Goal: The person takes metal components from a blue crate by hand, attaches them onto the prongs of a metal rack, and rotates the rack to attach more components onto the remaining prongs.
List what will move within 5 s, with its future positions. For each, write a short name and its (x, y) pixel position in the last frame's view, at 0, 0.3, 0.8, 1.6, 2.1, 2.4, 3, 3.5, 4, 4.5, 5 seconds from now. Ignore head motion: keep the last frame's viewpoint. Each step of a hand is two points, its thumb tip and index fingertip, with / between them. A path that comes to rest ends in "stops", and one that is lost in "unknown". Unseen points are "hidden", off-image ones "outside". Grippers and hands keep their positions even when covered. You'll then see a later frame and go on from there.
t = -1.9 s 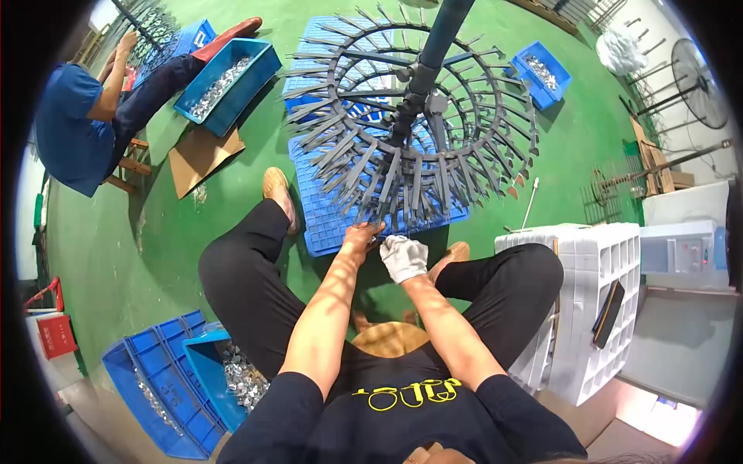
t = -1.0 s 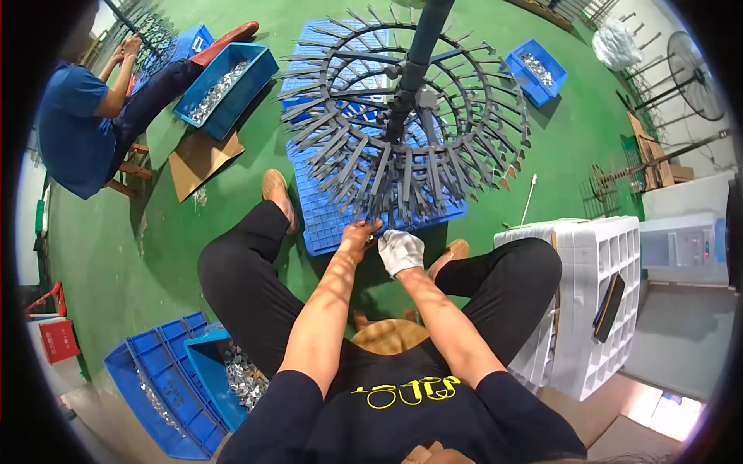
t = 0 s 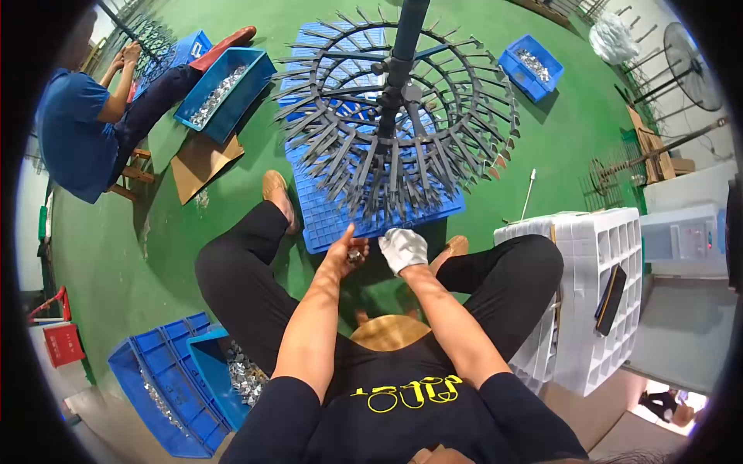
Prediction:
small bunch of silver metal components: (354, 255) (370, 267) (384, 261) (399, 254) (424, 230) (419, 230) hidden hidden hidden (413, 243) (411, 251)
small silver metal component: hidden hidden hidden (417, 241) (436, 219) (430, 219) (426, 218) (430, 217) (428, 216) hidden hidden
left hand: (353, 225)/(366, 240) (369, 233)/(389, 253) (388, 230)/(404, 248) (410, 238)/(410, 238) (421, 203)/(419, 209) (414, 210)/(410, 206) (413, 222)/(406, 205) (414, 204)/(417, 203) (414, 201)/(417, 205) (402, 217)/(417, 223) (403, 219)/(419, 233)
right hand: (382, 237)/(390, 243) (392, 257)/(391, 254) (395, 262)/(397, 263) (417, 248)/(419, 247) (439, 222)/(438, 219) (431, 222)/(431, 215) (432, 219)/(432, 215) (434, 219)/(434, 217) (434, 218)/(434, 215) (435, 224)/(438, 221) (427, 246)/(425, 242)

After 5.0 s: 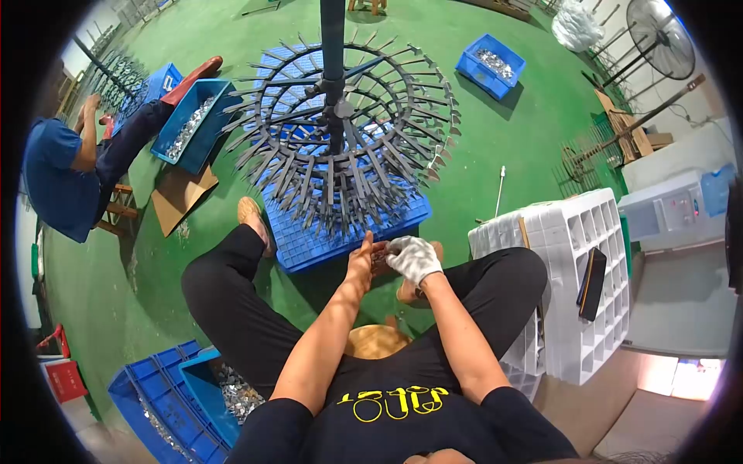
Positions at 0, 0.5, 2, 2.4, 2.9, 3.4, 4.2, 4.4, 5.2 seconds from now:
small bunch of silver metal components: (378, 261) (376, 267) (374, 248) (374, 246) (372, 251) (361, 264) hidden hidden hidden
small silver metal component: hidden (387, 247) (385, 230) (384, 229) hidden hidden hidden hidden hidden
small silver metal component: hidden hidden hidden hidden hidden hidden (369, 255) (373, 252) (372, 239)
left hand: (367, 231)/(385, 243) (380, 247)/(384, 247) (371, 225)/(371, 223) (372, 223)/(370, 226) (370, 227)/(369, 231) (352, 243)/(366, 244) (364, 252)/(364, 255) (362, 241)/(362, 248) (360, 231)/(359, 227)
right hand: (391, 254)/(390, 251) (390, 250)/(390, 247) (388, 229)/(391, 234) (385, 229)/(391, 234) (388, 230)/(393, 233) (370, 263)/(368, 258) (373, 255)/(378, 254) (376, 252)/(383, 255) (372, 240)/(380, 243)

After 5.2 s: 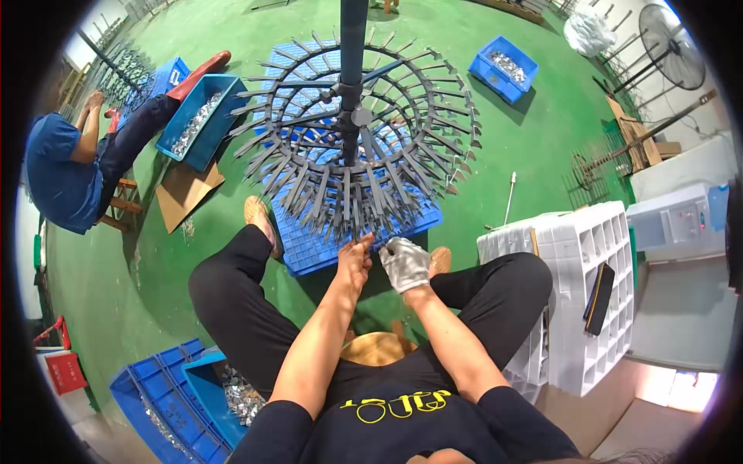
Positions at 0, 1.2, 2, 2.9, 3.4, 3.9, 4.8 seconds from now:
left hand: (370, 237)/(369, 233) (374, 235)/(368, 236) (373, 236)/(368, 236) (373, 236)/(368, 235) (373, 234)/(367, 235) (351, 247)/(365, 253) (356, 258)/(358, 259)
right hand: (383, 248)/(391, 251) (381, 247)/(389, 249) (381, 248)/(389, 251) (382, 247)/(390, 253) (380, 245)/(388, 249) (382, 251)/(389, 253) (364, 264)/(373, 265)

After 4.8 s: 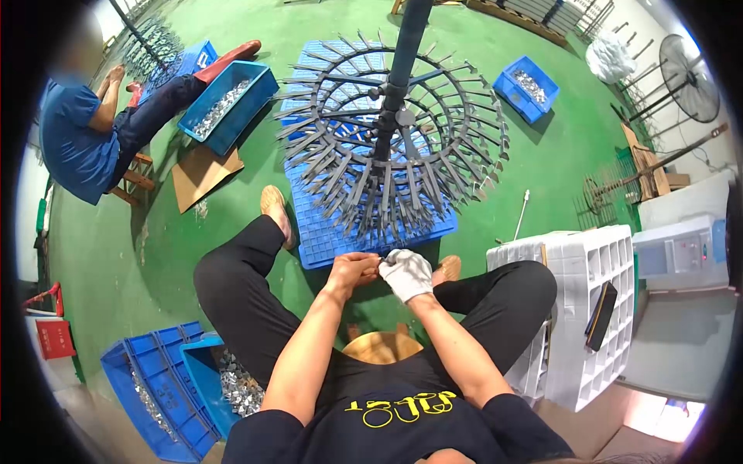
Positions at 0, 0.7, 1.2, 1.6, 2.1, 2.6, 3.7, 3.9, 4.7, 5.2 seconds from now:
small silver metal component: (380, 262) (383, 250) (383, 249) (383, 249) (383, 248) (382, 247) hidden hidden hidden hidden
handful of silver metal components: hidden hidden hidden hidden hidden hidden hidden (233, 364) (233, 381) (212, 378)
left hand: (374, 255)/(375, 256) (377, 235)/(377, 235) (374, 236)/(376, 237) (374, 235)/(379, 236) (375, 234)/(378, 236) (377, 235)/(376, 235) (233, 361)/(220, 357) (248, 359)/(232, 349) (219, 371)/(223, 368) (197, 377)/(199, 367)
right hand: (383, 261)/(391, 263) (381, 254)/(391, 258) (383, 252)/(392, 257) (383, 251)/(391, 256) (384, 250)/(392, 255) (381, 249)/(390, 255) (355, 281)/(362, 283) (360, 280)/(367, 281) (360, 278)/(366, 277) (352, 286)/(358, 285)

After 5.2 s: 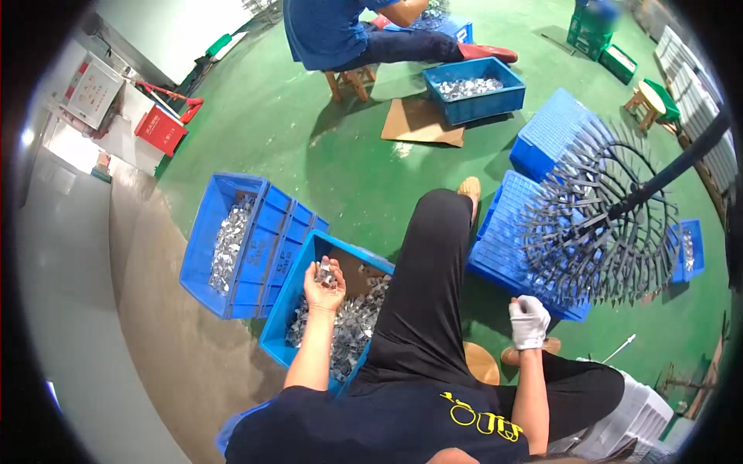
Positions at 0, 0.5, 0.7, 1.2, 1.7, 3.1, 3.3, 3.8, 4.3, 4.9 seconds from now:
handful of silver metal components: (325, 275) (526, 284) (537, 299) (514, 317) (528, 321) (569, 306) (570, 305) (570, 305) (554, 314) (528, 298)
small silver metal component: hidden (533, 316) (527, 320) (550, 319) (555, 320) (591, 309) (593, 308) (591, 308) hidden hidden
left hand: (312, 262)/(323, 258) (523, 254)/(537, 263) (534, 274)/(545, 280) (533, 302)/(534, 301) (547, 312)/(548, 314) (583, 293)/(576, 293) (582, 291)/(576, 293) (581, 291)/(574, 293) (572, 300)/(568, 299) (540, 282)/(539, 292)
right hand: (515, 300)/(519, 303) (522, 314)/(524, 318) (527, 322)/(526, 325) (554, 323)/(553, 326) (560, 321)/(559, 318) (590, 309)/(592, 310) (592, 308)/(595, 308) (591, 307)/(593, 308) (585, 318)/(583, 321) (495, 349)/(494, 350)

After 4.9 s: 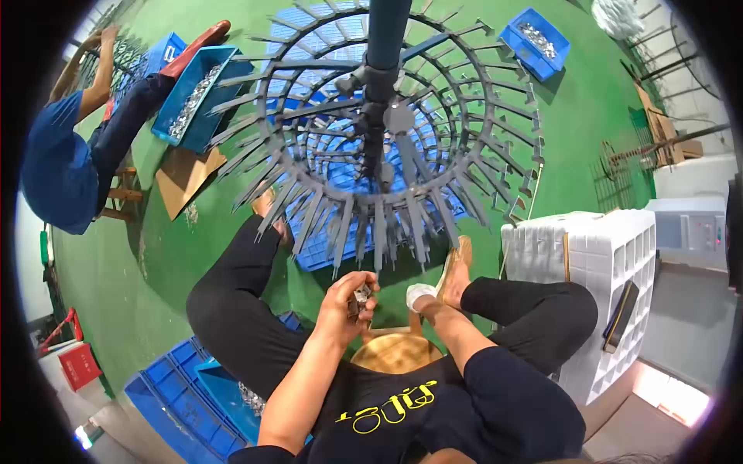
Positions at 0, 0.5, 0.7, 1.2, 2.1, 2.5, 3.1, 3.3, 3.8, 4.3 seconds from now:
handful of silver metal components: (360, 299) (390, 302) (397, 285) (408, 262) stops
left hand: (358, 273)/(370, 278) (397, 277)/(401, 275) (406, 256)/(403, 250) (410, 228)/(406, 236) (413, 230)/(409, 232) (409, 229)/(404, 228) (409, 232)/(410, 225) (409, 227)/(406, 226) (409, 231)/(413, 227) (412, 234)/(412, 228)
right hand: (412, 299)/(413, 298) (408, 293)/(407, 289) (433, 290)/(436, 286) (441, 254)/(442, 252) (435, 251)/(440, 252) (436, 251)/(441, 254) (434, 251)/(440, 252) stops

